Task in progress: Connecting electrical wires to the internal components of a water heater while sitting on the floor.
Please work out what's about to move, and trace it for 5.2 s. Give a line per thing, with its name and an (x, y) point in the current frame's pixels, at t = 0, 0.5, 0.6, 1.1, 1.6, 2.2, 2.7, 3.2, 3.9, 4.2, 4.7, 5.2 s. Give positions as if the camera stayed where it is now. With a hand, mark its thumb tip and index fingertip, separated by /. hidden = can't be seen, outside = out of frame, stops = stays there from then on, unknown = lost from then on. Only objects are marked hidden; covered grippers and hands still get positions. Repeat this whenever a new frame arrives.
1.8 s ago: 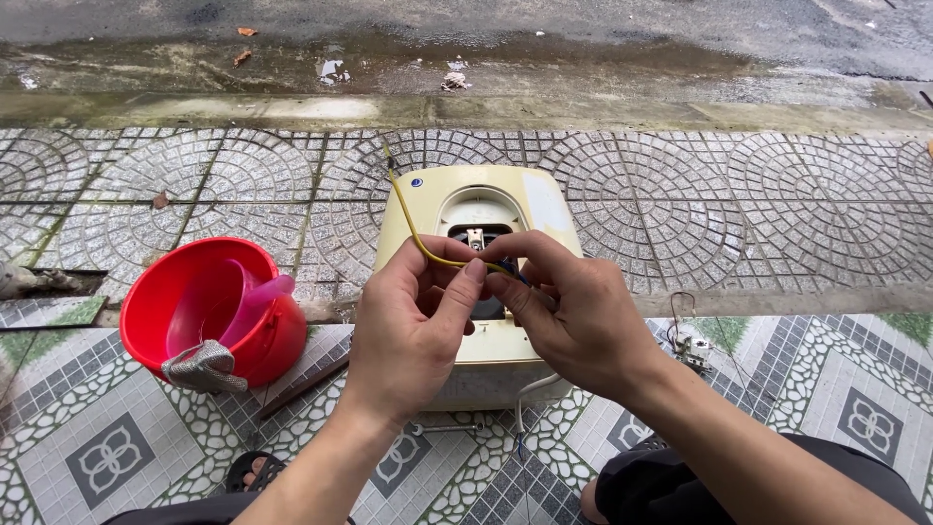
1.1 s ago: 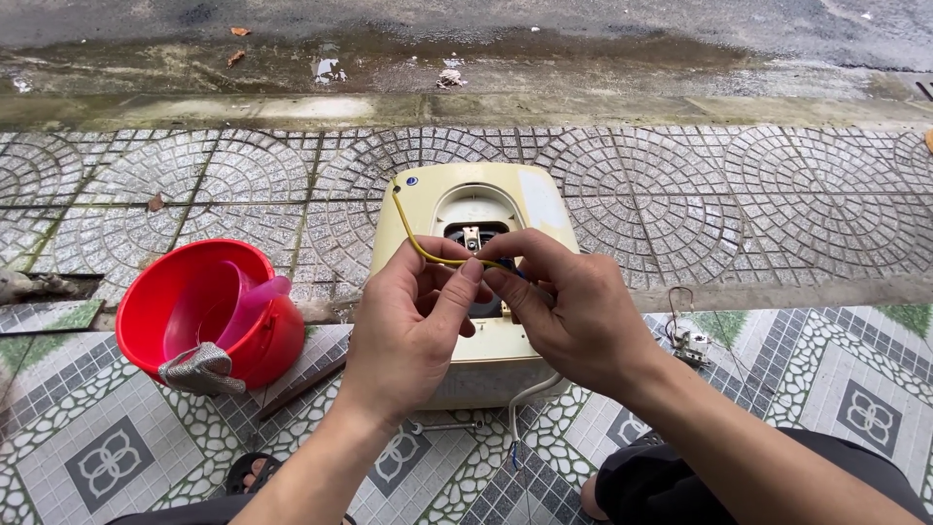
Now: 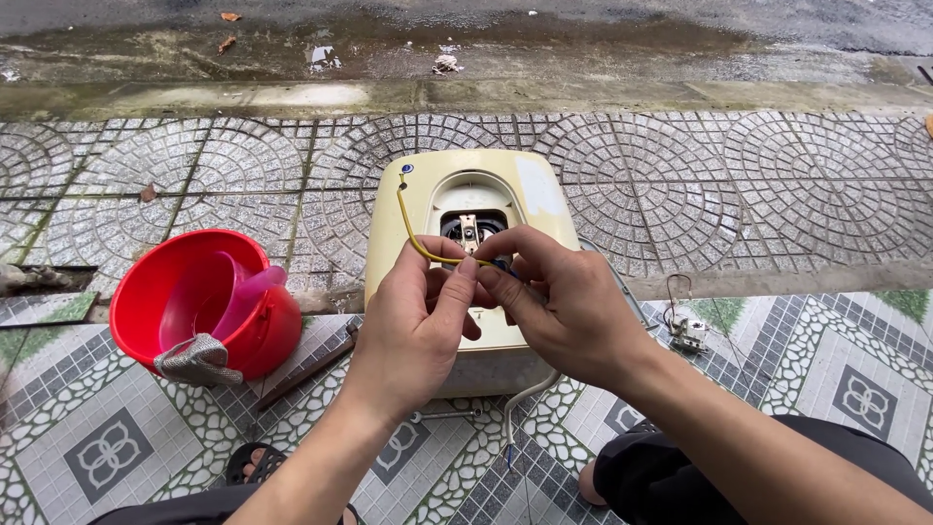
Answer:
grey power cable with yellow wire: (449, 261) (446, 264) (444, 263) (444, 266) (448, 269) (449, 272) (450, 273) (462, 288) (465, 275) (466, 272) (454, 276) (438, 274)
left hand: (473, 260)/(476, 266) (470, 262)/(473, 271) (469, 263)/(472, 272) (469, 265)/(471, 273) (471, 268)/(471, 277) (468, 274)/(471, 280) (469, 279)/(472, 284) (479, 309)/(474, 302) (503, 323)/(491, 297) (504, 325)/(495, 291) (493, 277)/(481, 271) (470, 263)/(470, 269)
right hand: (489, 270)/(477, 261) (484, 273)/(473, 265) (486, 273)/(475, 265) (487, 275)/(475, 268) (485, 275)/(476, 269) (477, 278)/(470, 272) (478, 280)/(472, 273) (472, 296)/(486, 298) (473, 291)/(502, 293) (472, 288)/(506, 291) (482, 292)/(513, 300) (465, 306)/(492, 308)

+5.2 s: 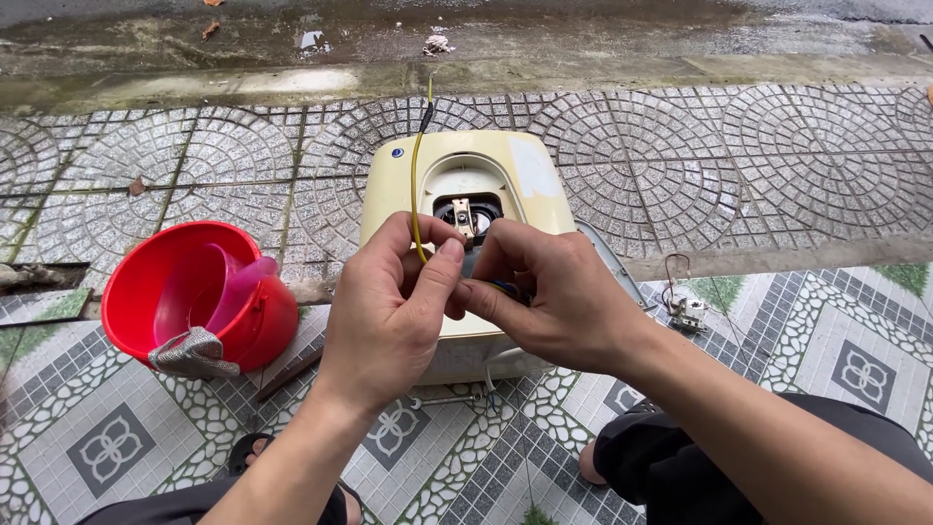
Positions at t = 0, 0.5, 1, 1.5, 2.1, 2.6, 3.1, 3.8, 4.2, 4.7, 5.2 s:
grey power cable with yellow wire: (424, 260) (422, 258) (425, 260) (429, 264) (429, 265) (432, 269) (440, 276) (458, 274) stops
left hand: (457, 248)/(458, 254) (456, 246)/(462, 249) (458, 249)/(465, 253) (464, 254)/(466, 266) (464, 255)/(466, 268) (468, 259)/(471, 272) (459, 279)/(468, 280) (455, 301)/(475, 297) stops
right hand: (453, 292)/(481, 293) (455, 294)/(477, 304) (454, 298)/(482, 310) (454, 301)/(485, 309) (453, 301)/(488, 309) (457, 302)/(480, 309) (466, 315)/(477, 320) (468, 337)/(492, 345) stops

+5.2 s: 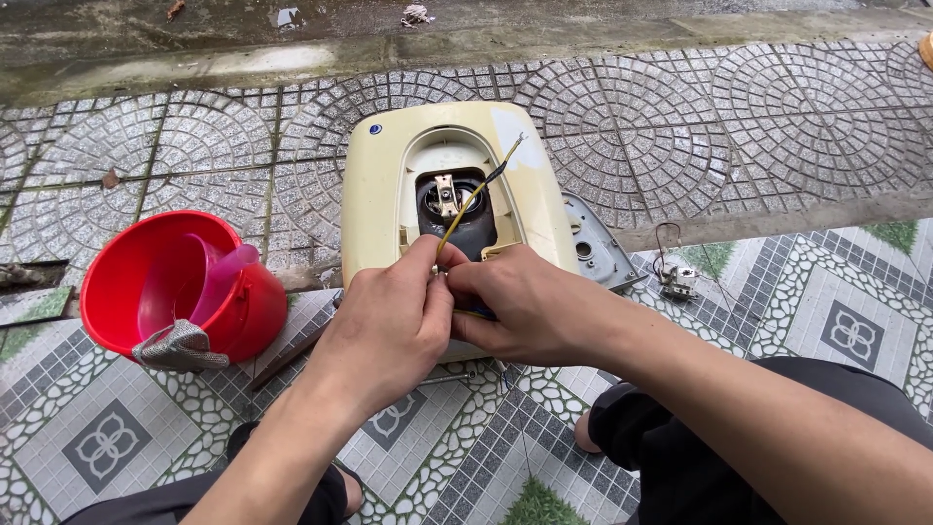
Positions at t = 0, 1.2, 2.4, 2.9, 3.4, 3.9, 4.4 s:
grey power cable with yellow wire: (439, 254) (443, 257) (444, 256) (434, 251) (433, 247) (423, 231) (561, 216)
left hand: (436, 280)/(458, 277) (433, 291)/(455, 283) (432, 292)/(456, 283) (432, 279)/(456, 276) (434, 276)/(459, 270) (446, 235)/(454, 266) (514, 295)/(510, 270)
right hand: (453, 318)/(478, 322) (454, 322)/(484, 327) (454, 322)/(484, 326) (452, 309)/(480, 318) (453, 304)/(476, 316) (442, 270)/(448, 301) (563, 112)/(541, 164)

